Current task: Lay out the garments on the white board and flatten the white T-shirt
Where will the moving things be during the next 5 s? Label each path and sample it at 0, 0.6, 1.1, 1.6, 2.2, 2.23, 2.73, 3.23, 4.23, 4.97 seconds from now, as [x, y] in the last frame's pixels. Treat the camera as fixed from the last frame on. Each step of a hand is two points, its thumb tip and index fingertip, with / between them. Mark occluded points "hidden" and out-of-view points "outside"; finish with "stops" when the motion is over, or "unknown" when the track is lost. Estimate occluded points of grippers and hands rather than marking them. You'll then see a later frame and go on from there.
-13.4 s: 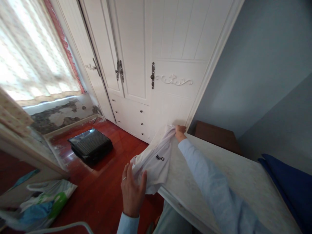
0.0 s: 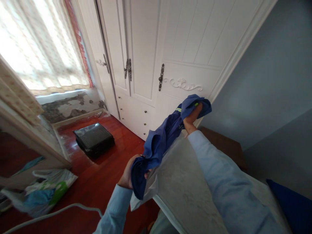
faded blue work shirt with neon stripes: [165, 135] [155, 167] [161, 170] [157, 160] [238, 215] stops
left hand: [142, 154]/[147, 160] [130, 182]/[127, 179] [148, 182]/[145, 168] [147, 193]/[150, 175] [167, 206]/[166, 191] [171, 209]/[170, 194] outside outside outside outside/[208, 233]
right hand: [188, 106]/[197, 102] [179, 133]/[190, 130] [185, 133]/[187, 132] [170, 127]/[172, 121] [193, 172]/[189, 165] [198, 179]/[193, 171] outside outside outside outside

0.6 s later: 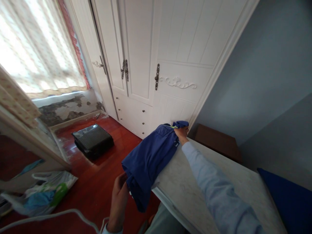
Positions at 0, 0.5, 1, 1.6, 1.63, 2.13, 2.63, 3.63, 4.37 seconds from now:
faded blue work shirt with neon stripes: [152, 156] [157, 157] [154, 153] [222, 190] stops
bright royal blue work shirt: [289, 201] [289, 201] [289, 201] [289, 201] [289, 201] [289, 201] outside outside outside
left hand: [130, 176]/[127, 173] [147, 175]/[143, 163] [146, 186]/[149, 169] [165, 195]/[164, 182] [169, 197]/[168, 185] outside outside outside outside/[203, 218]
right hand: [176, 130]/[186, 126] [181, 129]/[184, 128] [167, 124]/[169, 119] [189, 164]/[186, 159] [194, 171]/[190, 164] outside outside outside outside

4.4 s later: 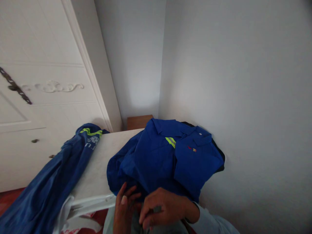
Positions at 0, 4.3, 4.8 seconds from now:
bright royal blue work shirt: [163, 159] [46, 195] [33, 201]
left hand: [125, 193]/[125, 184] outside outside
right hand: [143, 229]/[140, 226] [84, 136]/[86, 139] [109, 148]/[110, 146]

